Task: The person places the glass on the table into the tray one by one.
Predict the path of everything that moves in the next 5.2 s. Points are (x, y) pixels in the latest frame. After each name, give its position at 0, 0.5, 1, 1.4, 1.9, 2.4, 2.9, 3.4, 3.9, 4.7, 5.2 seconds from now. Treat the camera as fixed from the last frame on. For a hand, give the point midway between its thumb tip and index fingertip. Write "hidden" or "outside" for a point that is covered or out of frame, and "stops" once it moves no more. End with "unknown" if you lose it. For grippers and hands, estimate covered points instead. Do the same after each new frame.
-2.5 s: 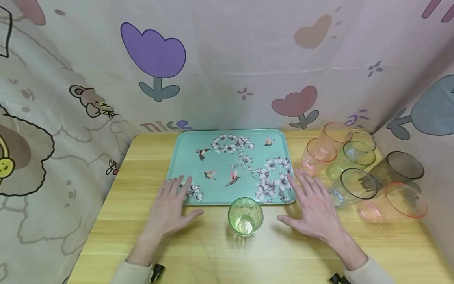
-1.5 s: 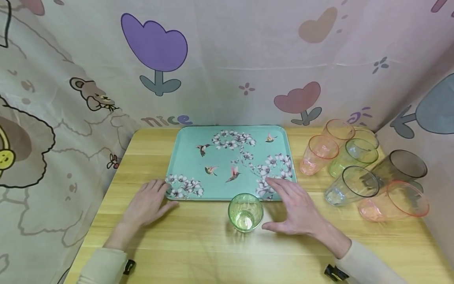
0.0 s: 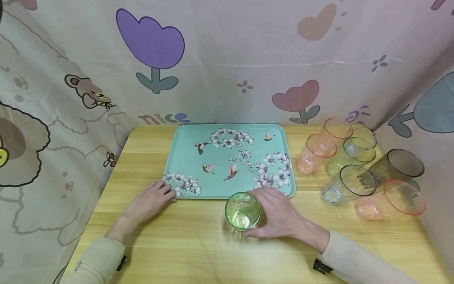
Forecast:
green translucent glass: (242, 212) (240, 213) (237, 212) (235, 203) (230, 190) (221, 178) (213, 165) (203, 154) (198, 147) (193, 140) (190, 136)
right hand: (241, 217) (239, 218) (236, 217) (233, 208) (227, 195) (219, 183) (210, 169) (201, 158) (194, 146) (190, 137) (188, 134)

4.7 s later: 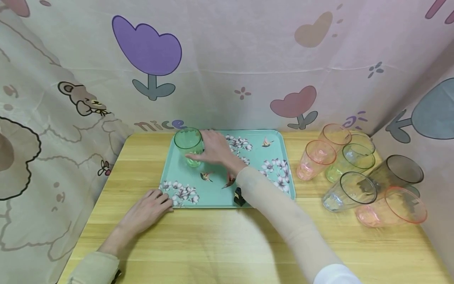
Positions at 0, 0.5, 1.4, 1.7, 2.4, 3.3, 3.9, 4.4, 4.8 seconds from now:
right hand: (187, 144) (185, 140) (185, 137) (192, 135) (206, 139) (227, 155) (253, 164) (276, 168) (300, 171)

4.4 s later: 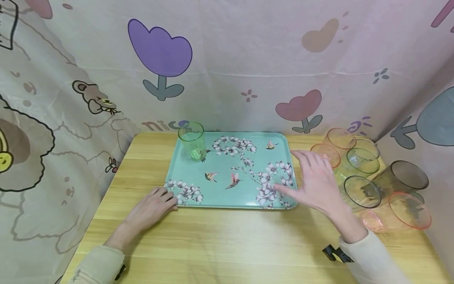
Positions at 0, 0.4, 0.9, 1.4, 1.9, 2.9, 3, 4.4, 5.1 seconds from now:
pink translucent glass: (397, 213) (397, 213) (397, 213) (397, 213) (397, 213) (396, 214) (396, 214) (400, 225) (385, 229)
right hand: (280, 169) (305, 173) (347, 182) (384, 189) (413, 202) (399, 217) (398, 217) (402, 230) (384, 231)

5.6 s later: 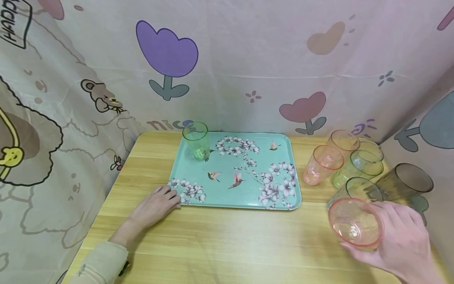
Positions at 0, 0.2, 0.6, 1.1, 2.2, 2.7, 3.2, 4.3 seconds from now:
pink translucent glass: (355, 225) (346, 223) (319, 216) (296, 207) (266, 177) (252, 168) (240, 158) (230, 144)
right hand: (356, 227) (345, 225) (319, 219) (296, 208) (263, 181) (250, 170) (237, 161) (228, 147)

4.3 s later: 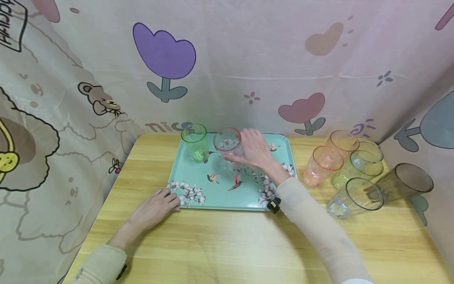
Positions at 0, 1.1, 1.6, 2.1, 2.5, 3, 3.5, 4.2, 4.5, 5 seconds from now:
right hand: (227, 148) (224, 143) (223, 142) (223, 142) (225, 142) (231, 138) (236, 141) (253, 154) (264, 159) (286, 167)

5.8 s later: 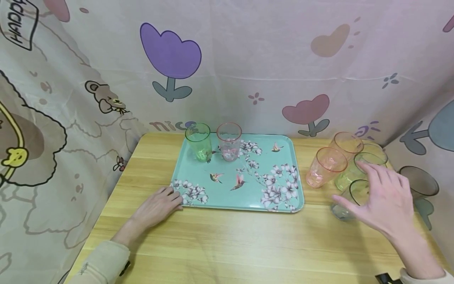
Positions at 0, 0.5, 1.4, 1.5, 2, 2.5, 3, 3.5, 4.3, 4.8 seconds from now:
clear gray glass with dark rim: (360, 200) (360, 200) (359, 200) (359, 200) (359, 200) (357, 199) (353, 199) (353, 200) (346, 200) (335, 195)
right hand: (343, 181) (367, 192) (362, 208) (361, 207) (357, 206) (355, 206) (354, 207) (354, 210) (347, 211) (337, 204)

